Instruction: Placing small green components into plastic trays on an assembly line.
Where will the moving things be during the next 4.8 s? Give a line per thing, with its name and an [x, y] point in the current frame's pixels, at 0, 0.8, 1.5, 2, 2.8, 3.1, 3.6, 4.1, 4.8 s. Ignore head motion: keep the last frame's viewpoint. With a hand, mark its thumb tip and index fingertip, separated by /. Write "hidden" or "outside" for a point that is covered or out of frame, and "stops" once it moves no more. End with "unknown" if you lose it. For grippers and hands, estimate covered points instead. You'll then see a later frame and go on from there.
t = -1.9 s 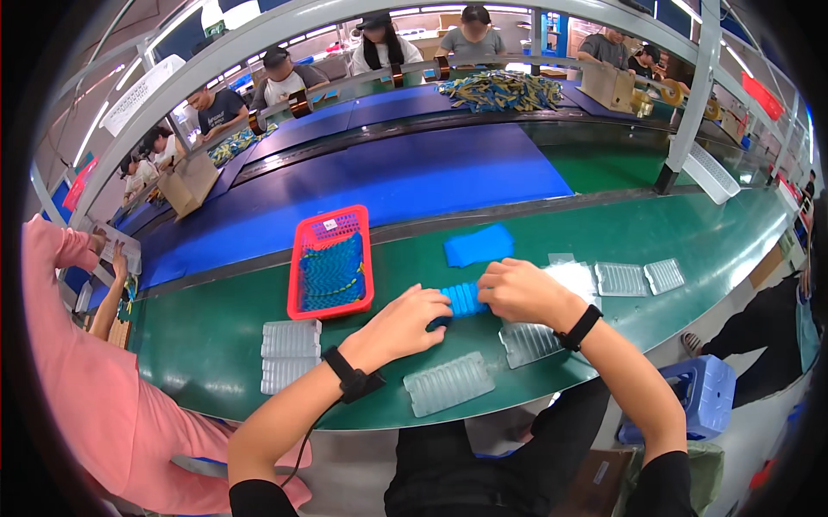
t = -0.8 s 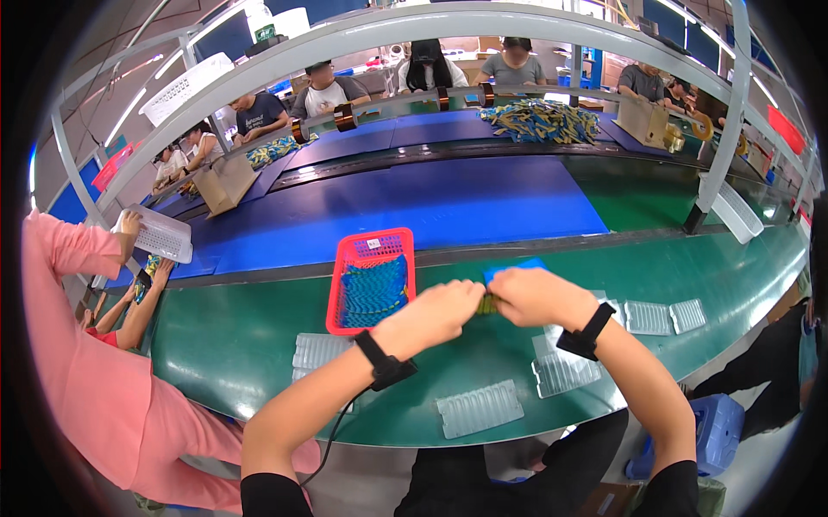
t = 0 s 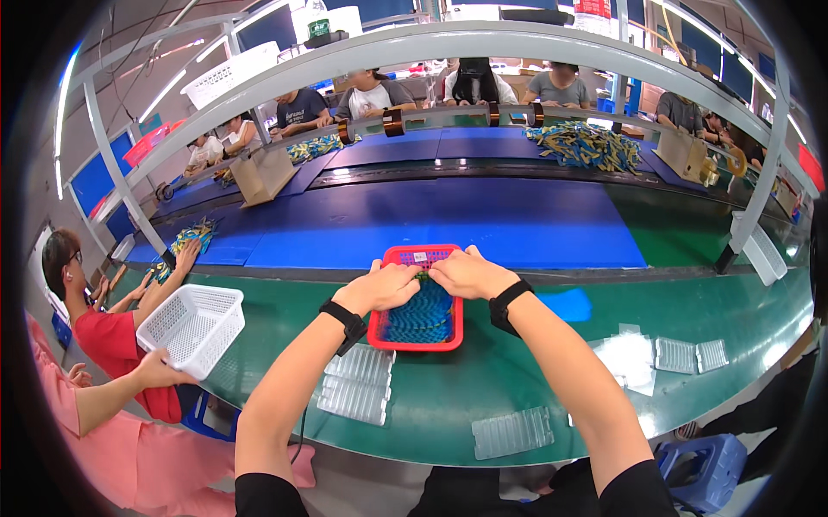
pile of clear film scraps: [625, 358] [625, 358] [625, 358] [625, 358] [625, 358] [610, 365] [608, 376] [635, 404] hidden
clear ribbed plastic tray: [512, 433] [507, 444] [498, 422] hidden hidden hidden hidden hidden hidden
clear ribbed plastic tray: [598, 403] [598, 403] [553, 407] [515, 419] [537, 435] [539, 430] [535, 430] [536, 428] [527, 428]
clear ribbed plastic tray: [675, 355] [675, 355] [675, 355] [675, 355] [524, 386] [540, 383] stops
left hand: [415, 283]/[415, 277] [500, 467]/[506, 413] [500, 449]/[489, 381] [496, 447]/[492, 397] [519, 459]/[498, 384] [518, 457]/[511, 392] [521, 455]/[521, 412] [516, 450]/[523, 406] [508, 450]/[518, 406]
right hand: [437, 277]/[445, 279] [513, 463]/[509, 416] [552, 434]/[547, 382] [647, 372]/[652, 325] [529, 412]/[527, 366] [599, 374]/[626, 331] [582, 377]/[609, 353] [608, 429]/[622, 416] [707, 425]/[724, 434]

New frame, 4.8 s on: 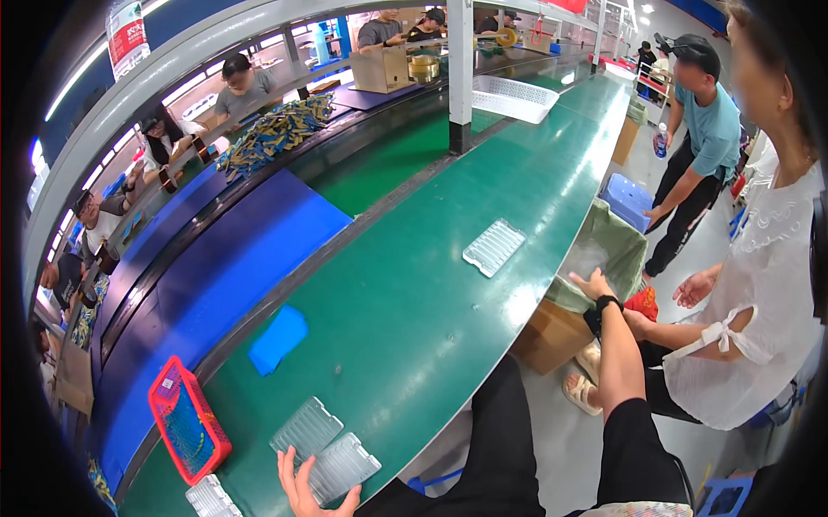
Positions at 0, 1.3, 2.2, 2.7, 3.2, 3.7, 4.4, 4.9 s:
stack of blue film sheets: [277, 339] [277, 339] [293, 330] [282, 344] [286, 335] [287, 339] stops
left hand: [352, 489]/[311, 458] [376, 477]/[283, 449] [355, 479]/[289, 449] [276, 384]/[257, 367] [289, 346]/[274, 312] [282, 358]/[272, 344] [277, 359]/[277, 350] [274, 356]/[276, 345]
right hand: [569, 277]/[598, 266] [327, 456]/[292, 424] [303, 338]/[291, 316] [301, 347]/[293, 312] [295, 347]/[283, 313] [298, 343]/[290, 325] [309, 327]/[294, 310] [306, 323]/[293, 311]

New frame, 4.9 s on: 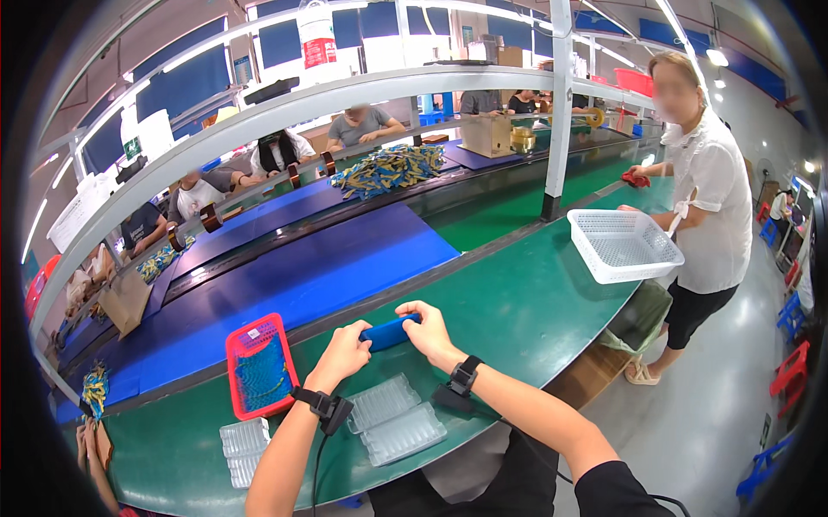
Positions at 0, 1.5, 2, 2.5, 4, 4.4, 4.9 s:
left hand: [368, 342]/[371, 334] [385, 358]/[369, 321] unknown
right hand: [405, 323]/[397, 310] [404, 340]/[409, 325] [454, 412]/[452, 398] [476, 496]/[465, 487] [517, 494]/[515, 493] [521, 491]/[518, 490] [514, 495]/[515, 494]

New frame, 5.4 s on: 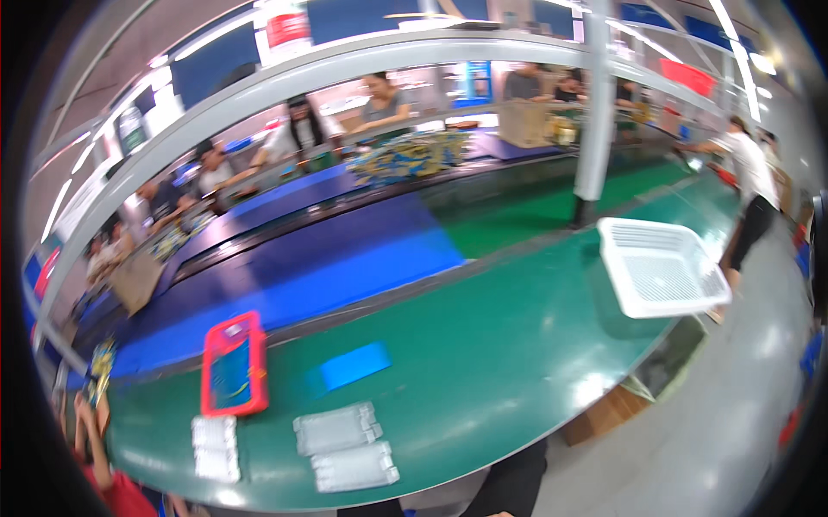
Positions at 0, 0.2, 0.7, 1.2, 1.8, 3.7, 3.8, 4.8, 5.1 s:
left hand: [345, 509]/[354, 513] outside outside outside [277, 435]/[244, 379] unknown
right hand: outside outside outside outside outside [487, 493]/[489, 491] [488, 493]/[490, 490] [490, 486]/[492, 484] [492, 485]/[494, 484]

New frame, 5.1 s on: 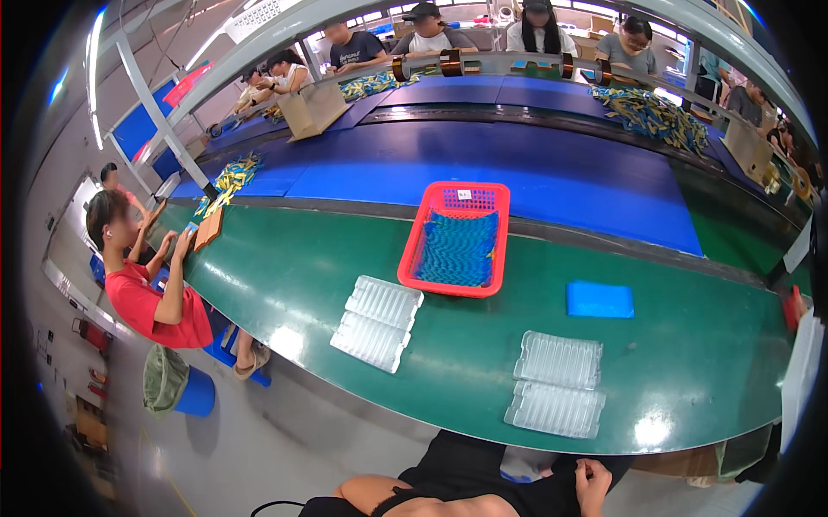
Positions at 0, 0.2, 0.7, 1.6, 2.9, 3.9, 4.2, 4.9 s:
left hand: outside outside [507, 406]/[508, 381] [566, 410]/[531, 344] [541, 421]/[540, 363] [544, 406]/[533, 355] [546, 411]/[539, 358] [545, 415]/[537, 365]
right hand: [582, 464]/[582, 464] [586, 464]/[587, 464] [582, 471]/[582, 467] [566, 384]/[590, 348] [563, 393]/[579, 359] [562, 394]/[585, 354] [564, 390]/[582, 356] [561, 394]/[580, 359]

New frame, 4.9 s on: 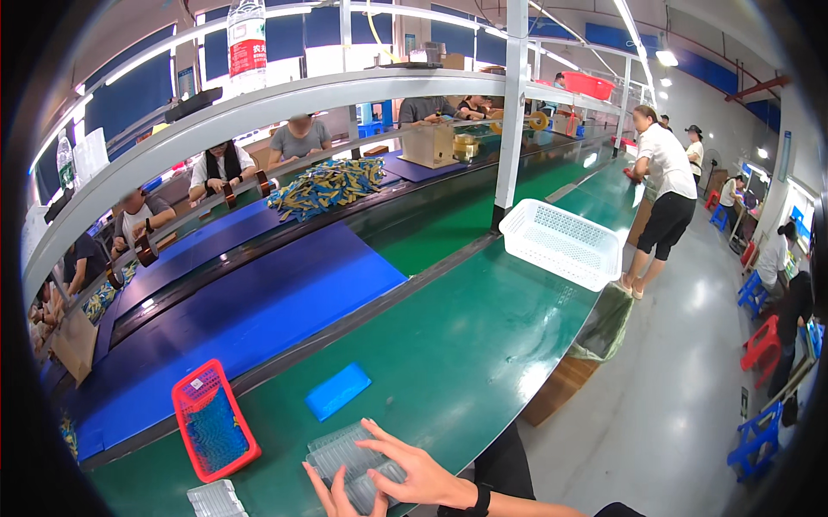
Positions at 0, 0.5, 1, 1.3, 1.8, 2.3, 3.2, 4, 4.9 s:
clear ribbed plastic tray: [344, 451] [345, 451] [347, 451] [349, 451] [349, 453] [353, 445] stops
left hand: [384, 492]/[338, 468] [378, 488]/[321, 469] [375, 490]/[326, 468] [374, 490]/[318, 467] [355, 479]/[312, 460] [354, 466]/[316, 446] [329, 449]/[325, 433] [321, 451]/[318, 437] [328, 454]/[319, 435]
right hand: [371, 474]/[357, 443] [372, 470]/[360, 441] [374, 469]/[364, 441] [374, 468]/[368, 436] [369, 468]/[363, 429] [370, 453]/[368, 415] [379, 441]/[373, 411] [381, 445]/[374, 416] [382, 448]/[375, 417]

